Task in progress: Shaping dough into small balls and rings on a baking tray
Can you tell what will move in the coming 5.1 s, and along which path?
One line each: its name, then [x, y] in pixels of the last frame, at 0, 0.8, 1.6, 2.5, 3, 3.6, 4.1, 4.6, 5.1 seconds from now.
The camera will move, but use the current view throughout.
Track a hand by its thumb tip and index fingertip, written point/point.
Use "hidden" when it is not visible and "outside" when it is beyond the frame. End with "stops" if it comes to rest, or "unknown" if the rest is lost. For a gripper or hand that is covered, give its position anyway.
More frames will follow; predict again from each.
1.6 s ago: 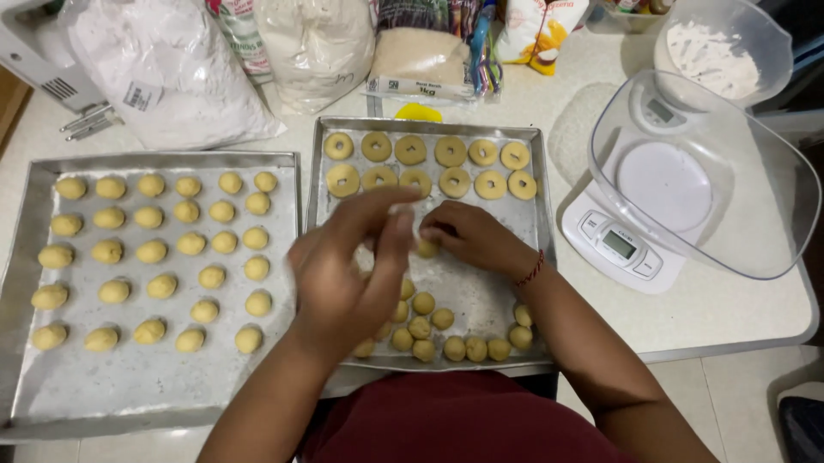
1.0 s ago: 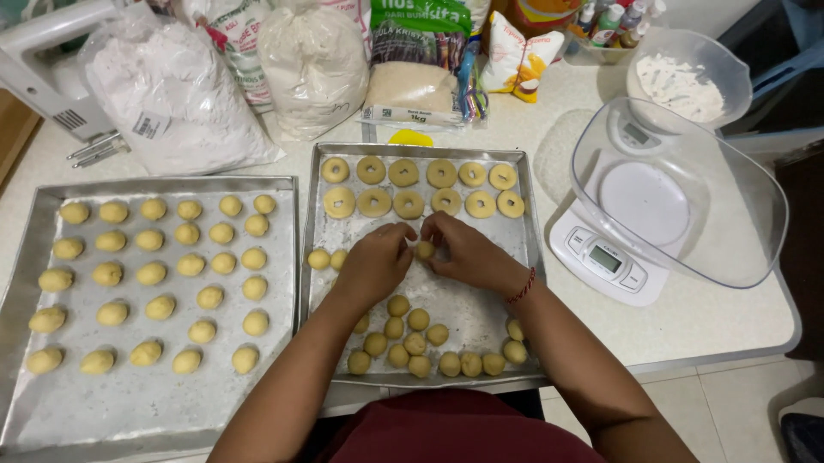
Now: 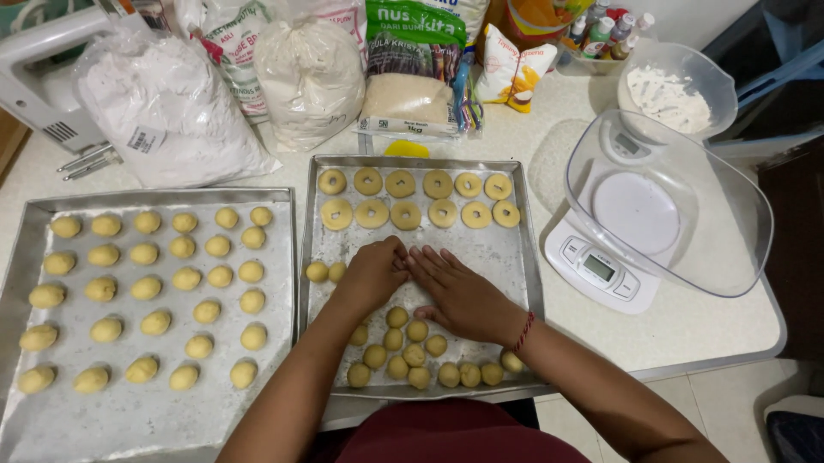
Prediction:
left hand: [409, 276]/[402, 262] [407, 278]/[404, 261] [394, 282]/[396, 263] [394, 282]/[397, 264] [394, 282]/[397, 262] [399, 270]/[396, 256] [389, 256]/[392, 254] stops
right hand: [411, 317]/[406, 262] [416, 301]/[409, 259] [418, 304]/[403, 266] [419, 326]/[403, 267] [422, 310]/[406, 264] [427, 265]/[422, 256] [414, 324]/[406, 268] [424, 299]/[402, 262] [433, 274]/[414, 252]

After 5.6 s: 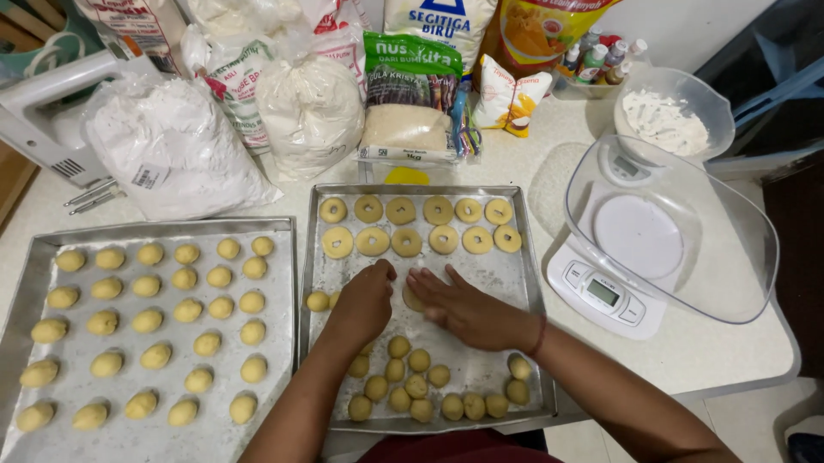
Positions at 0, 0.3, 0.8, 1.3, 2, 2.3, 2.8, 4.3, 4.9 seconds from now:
yellow dough piece: [413, 297] [411, 299] [419, 295] [416, 286] [417, 272] stops
left hand: [384, 288]/[391, 281] [384, 290]/[390, 282] [387, 290]/[393, 282] [418, 305]/[413, 287] [422, 285]/[415, 278] stops
right hand: [424, 315]/[405, 285] [419, 325]/[403, 289] [431, 278]/[418, 264] [417, 297]/[421, 265] [422, 279]/[420, 273] stops

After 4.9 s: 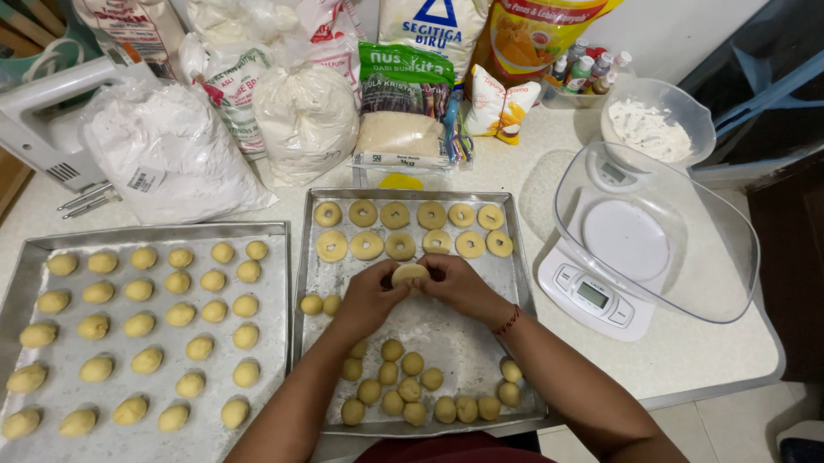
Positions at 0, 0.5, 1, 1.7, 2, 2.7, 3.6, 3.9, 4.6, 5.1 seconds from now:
yellow dough piece: [409, 275] [414, 273] [410, 278] [415, 272] [415, 275] [413, 294] [410, 291] [409, 290] [326, 278] [320, 279]
left hand: [411, 285]/[409, 280] [422, 284]/[419, 278] [411, 285]/[401, 263] [413, 278]/[414, 260] [416, 282]/[412, 268] [401, 296]/[406, 279] [383, 274]/[391, 270] [427, 345]/[429, 354] [437, 360]/[436, 359] [439, 361]/[434, 360]
right hand: [414, 282]/[413, 280] [416, 274]/[413, 269] [420, 260]/[422, 284] [411, 280]/[416, 287] [419, 281]/[416, 269] [423, 295]/[417, 288] [411, 327]/[395, 291] [423, 286]/[412, 273] [334, 273]/[336, 255] [331, 290]/[329, 283]

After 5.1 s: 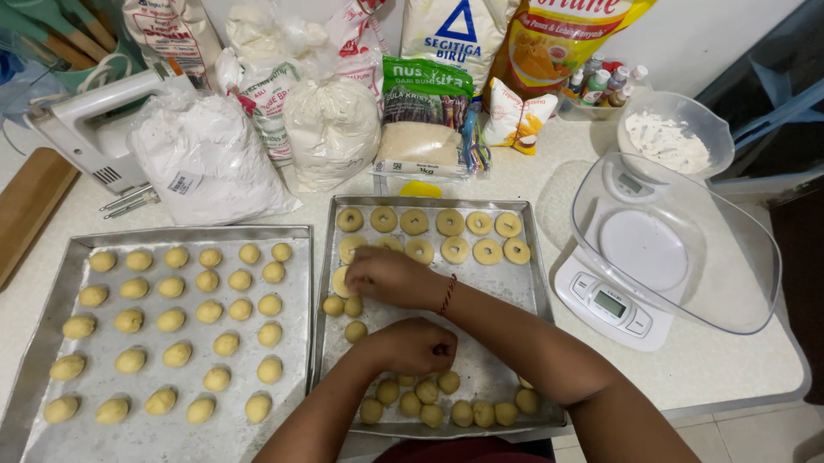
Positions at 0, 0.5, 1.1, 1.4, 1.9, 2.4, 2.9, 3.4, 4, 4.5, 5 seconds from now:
yellow dough piece: [354, 305] [382, 290] [436, 293] [434, 295] [431, 298] [431, 298] [430, 298] [429, 298] [430, 296] hidden hidden
left hand: [456, 362]/[450, 361] [444, 360]/[450, 360] [397, 262]/[400, 268] [386, 255]/[393, 261] [390, 260]/[396, 265] [390, 259]/[397, 264] [391, 260]/[398, 264] [393, 260]/[399, 266] [392, 260]/[398, 265] [393, 262]/[399, 267] [398, 263]/[403, 269]
right hand: [351, 290]/[349, 283] [386, 300]/[377, 277] [437, 279]/[426, 269] [435, 331]/[431, 292] [443, 315]/[428, 290] [429, 336]/[418, 297] [422, 342]/[420, 289] [431, 336]/[428, 285] [436, 328]/[423, 286] [429, 359]/[418, 298] [431, 346]/[418, 295]

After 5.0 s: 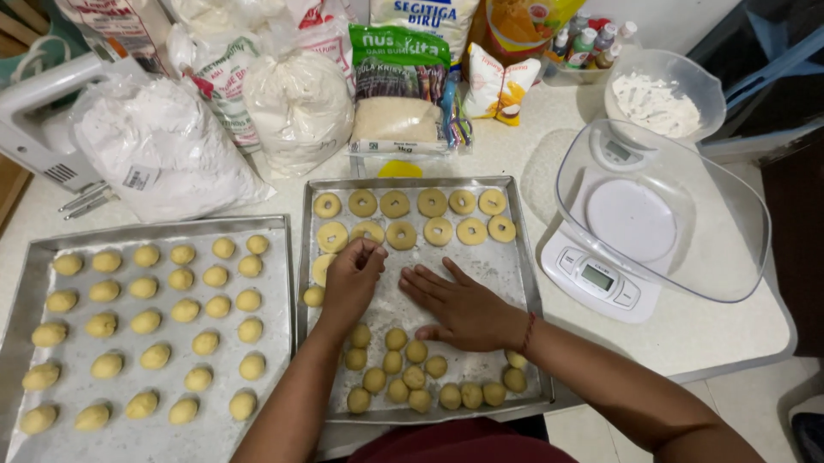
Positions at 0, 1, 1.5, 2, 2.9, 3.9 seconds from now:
left hand: [379, 252]/[385, 257] [386, 261]/[390, 265] [387, 261]/[390, 262] stops
right hand: [415, 335]/[401, 283] [421, 313]/[404, 287] [424, 287]/[406, 276] [428, 273]/[423, 257] [413, 324]/[398, 281] [422, 284]/[412, 263]

